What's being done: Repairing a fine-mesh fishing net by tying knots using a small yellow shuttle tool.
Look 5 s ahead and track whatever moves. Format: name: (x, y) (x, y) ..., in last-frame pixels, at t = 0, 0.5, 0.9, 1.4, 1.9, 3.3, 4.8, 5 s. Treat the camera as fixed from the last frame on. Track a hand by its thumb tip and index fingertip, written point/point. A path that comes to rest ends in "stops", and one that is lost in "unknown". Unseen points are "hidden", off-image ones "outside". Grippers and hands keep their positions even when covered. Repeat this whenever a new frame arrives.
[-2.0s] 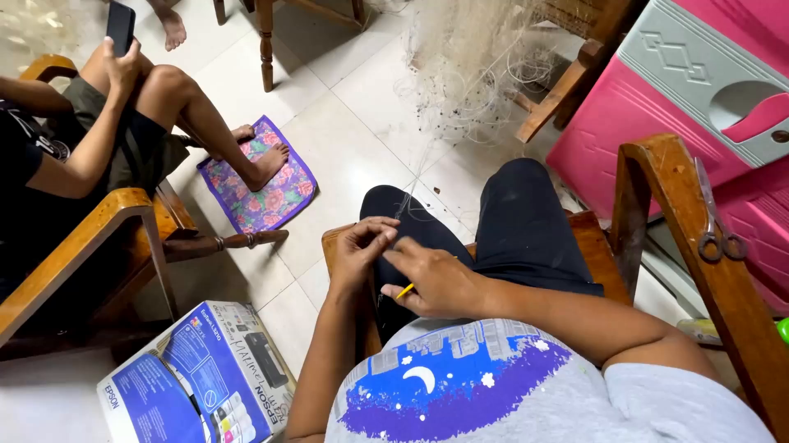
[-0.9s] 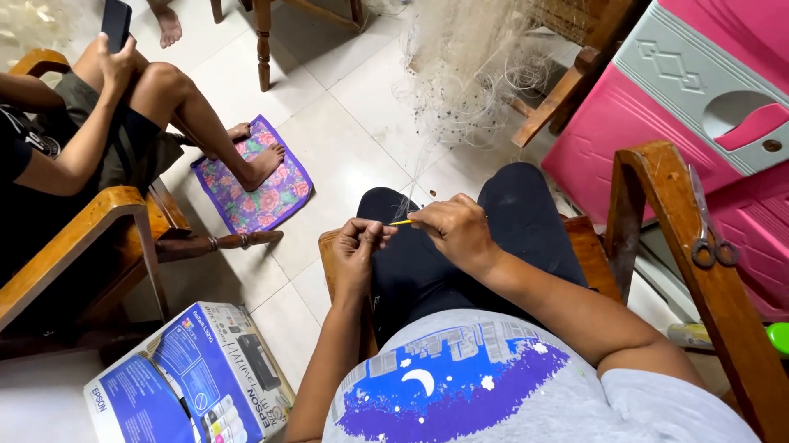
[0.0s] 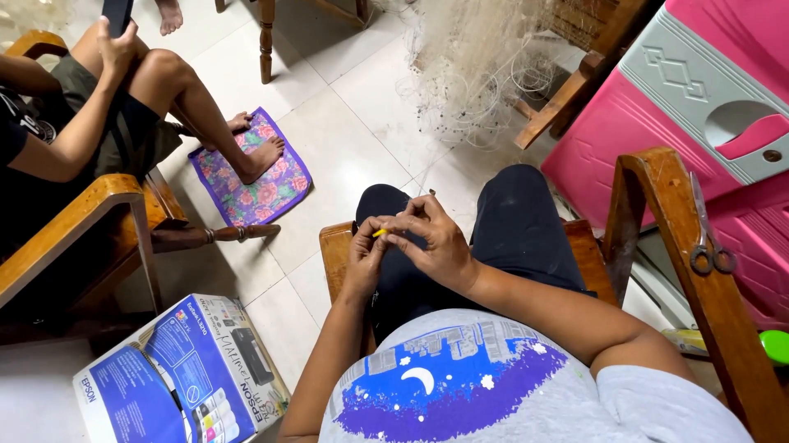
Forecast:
small yellow netting shuttle: (382, 233) (462, 209) (429, 241) (446, 249) (478, 203) (286, 92) (233, 171) (224, 192)
white fine-mesh fishing net: (471, 74) (472, 74) (473, 75) (472, 77) (470, 78) outside outside outside
left hand: (389, 229)/(389, 235) (398, 239)/(397, 244) (395, 238)/(396, 240) (386, 234)/(376, 218) (394, 239)/(376, 217) (224, 175)/(230, 183) (232, 182)/(254, 186) (215, 190)/(245, 191)
right hand: (392, 234)/(387, 225) (465, 201)/(462, 200) (423, 252)/(416, 252) (435, 256)/(421, 261) (437, 201)/(426, 204) (306, 91)/(252, 73) (251, 208)/(225, 197) (234, 230)/(210, 229)

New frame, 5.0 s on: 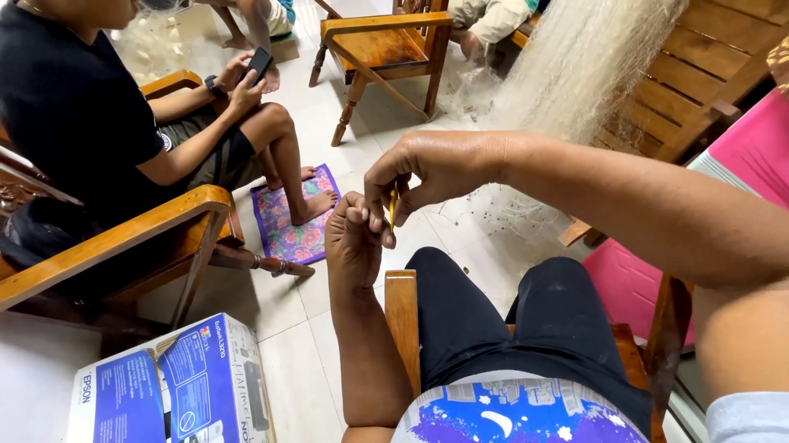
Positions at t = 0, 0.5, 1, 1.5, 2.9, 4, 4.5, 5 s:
small yellow netting shuttle: (393, 203) (383, 130) (533, 17) (435, 108) (426, 216) (436, 256) (438, 301) (403, 319)
white fine-mesh fishing net: (570, 92) (578, 76) (556, 168) (551, 160) (574, 111) (568, 115) (541, 139) (537, 146)
left hand: (351, 208)/(365, 216) (359, 197)/(362, 209) (379, 202)/(377, 215) (386, 216)/(390, 205) (396, 201)/(396, 202) (418, 224)/(416, 221) (411, 245)/(411, 246) (400, 244)/(399, 246)
right hand: (388, 233)/(375, 227) (352, 94)/(351, 85) (487, 117)/(485, 125) (436, 115)/(444, 115) (433, 225)/(426, 215) (435, 272)/(438, 272) (425, 305)/(414, 290) (398, 313)/(383, 287)

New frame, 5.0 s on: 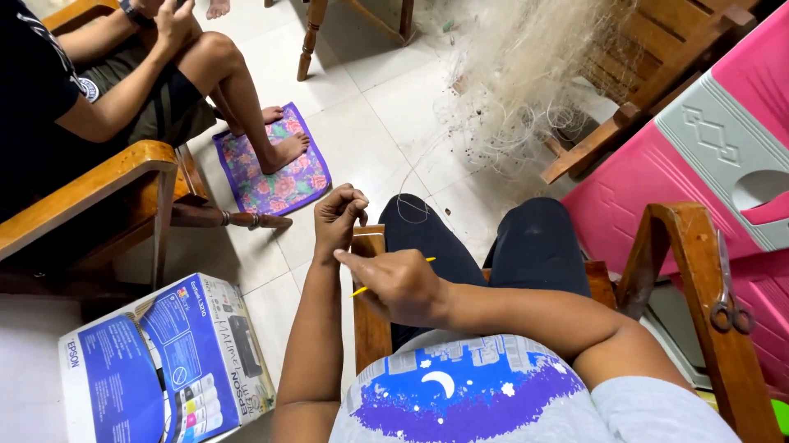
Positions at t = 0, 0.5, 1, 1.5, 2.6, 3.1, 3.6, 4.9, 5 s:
small yellow netting shuttle: (364, 289) (450, 174) (470, 251) (398, 326) (382, 234) (515, 132) (548, 85) (403, 228) (408, 230)
white fine-mesh fishing net: (518, 74) (522, 61) (514, 71) (521, 76) (527, 69) (537, 53) (535, 35) (534, 73) (535, 73)
left hand: (365, 198)/(364, 200) (374, 199)/(368, 187) (356, 204)/(358, 207) (387, 230)/(385, 229) (383, 230)/(384, 230) (387, 227)/(384, 232) (404, 227)/(402, 228) (404, 219)/(409, 242) (405, 220)/(408, 243)
right hand: (357, 283)/(339, 256) (429, 168)/(403, 162) (443, 247)/(417, 238) (395, 331)/(362, 302) (396, 230)/(389, 223) (516, 131)/(528, 117) (549, 92)/(556, 92) (411, 228)/(408, 223) (412, 225)/(411, 220)

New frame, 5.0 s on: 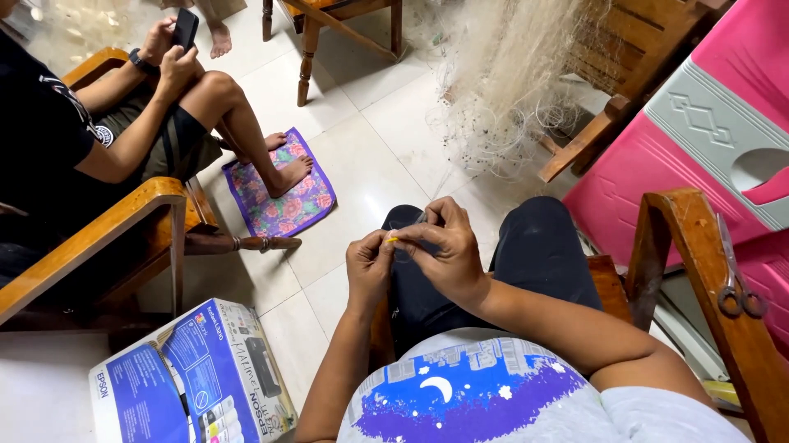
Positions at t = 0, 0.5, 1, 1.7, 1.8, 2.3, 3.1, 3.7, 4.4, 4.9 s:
small yellow netting shuttle: (393, 241) (446, 246) (415, 316) (472, 213) (483, 215) (516, 211) (508, 216) (626, 241) (647, 243) (745, 272)
white fine-mesh fishing net: (503, 80) (498, 81) (494, 89) (517, 72) (518, 72) (539, 80) (521, 72) (531, 56) (502, 57) (505, 50)
left hand: (394, 231)/(399, 253) (385, 225)/(397, 239) (405, 233)/(407, 238) (371, 224)/(366, 234) (377, 222)/(371, 229) (473, 228)/(464, 238) (487, 234)/(481, 244) (580, 264)/(578, 265) (556, 243)/(547, 254) (587, 279)/(608, 268)
right hand: (397, 235)/(395, 231) (432, 264)/(428, 244) (413, 312)/(406, 313) (467, 222)/(451, 193) (477, 221)/(468, 194) (531, 216)/(525, 214) (518, 219)/(517, 212) (631, 252)/(630, 247) (648, 253)/(638, 248) (763, 273)/(755, 257)

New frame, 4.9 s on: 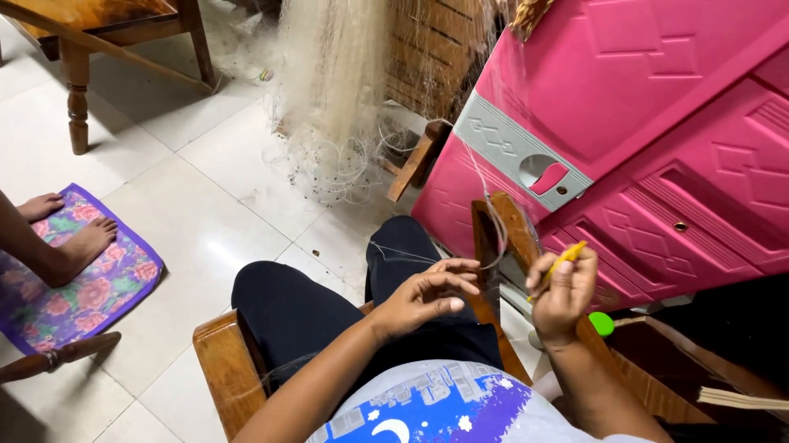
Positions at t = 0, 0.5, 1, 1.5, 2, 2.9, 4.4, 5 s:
small yellow netting shuttle: (561, 263) (663, 289) (627, 276) (479, 252) (442, 271) (434, 274) (492, 246) (604, 237)
white fine-mesh fishing net: (335, 98) (367, 92) (396, 74) (369, 111) (362, 115) (363, 132) (358, 129) (354, 131)
left hand: (463, 304)/(475, 289) (501, 123)/(494, 126) (386, 132)/(399, 126) (212, 203)/(226, 195) (316, 190)/(307, 172) (425, 303)/(405, 284) (388, 274)/(387, 275) (408, 283)/(392, 263)
right hand: (571, 262)/(563, 250) (695, 293)/(678, 280) (638, 282)/(623, 270) (484, 256)/(478, 257) (448, 275)/(443, 279) (440, 275)/(434, 273) (492, 247)/(490, 250) (610, 232)/(611, 230)

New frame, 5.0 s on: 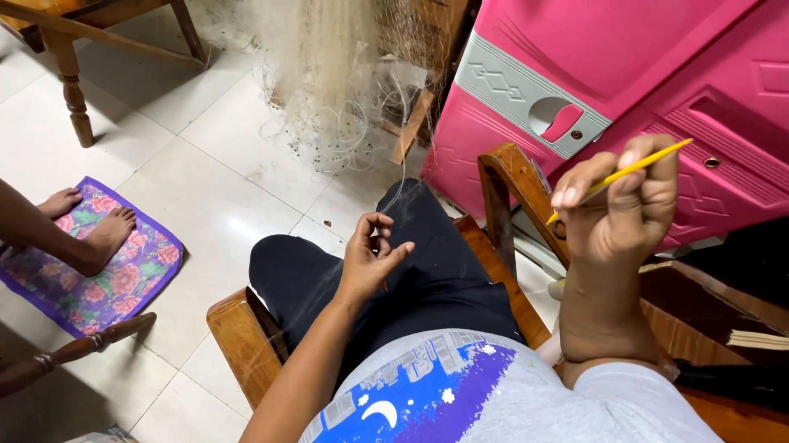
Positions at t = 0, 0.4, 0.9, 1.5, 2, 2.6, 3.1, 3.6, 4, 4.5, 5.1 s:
small yellow netting shuttle: (616, 177) (599, 179) (611, 164) outside outside (277, 135) (314, 183) (411, 203) (455, 198) (445, 204) (420, 214)
white fine-mesh fishing net: (327, 84) (338, 75) (359, 64) (317, 47) (328, 88) outside (358, 44) (357, 71) (378, 57) (368, 52) (351, 82)
left hand: (409, 246)/(391, 226) (423, 240)/(395, 223) (393, 207)/(390, 207) (118, 174)/(126, 180) (64, 225)/(74, 228) (199, 241)/(191, 243) (197, 224)/(209, 229) (288, 218)/(290, 232) (361, 276)/(356, 288) (307, 246)/(379, 189) (320, 235)/(400, 202)
right hand: (623, 171)/(625, 168) (593, 189)/(598, 173) (615, 171)/(604, 154) outside outside (296, 128)/(292, 123) (327, 183)/(328, 175) (414, 206)/(410, 206) (458, 198)/(450, 205) (446, 209)/(441, 213) (432, 215)/(433, 213)

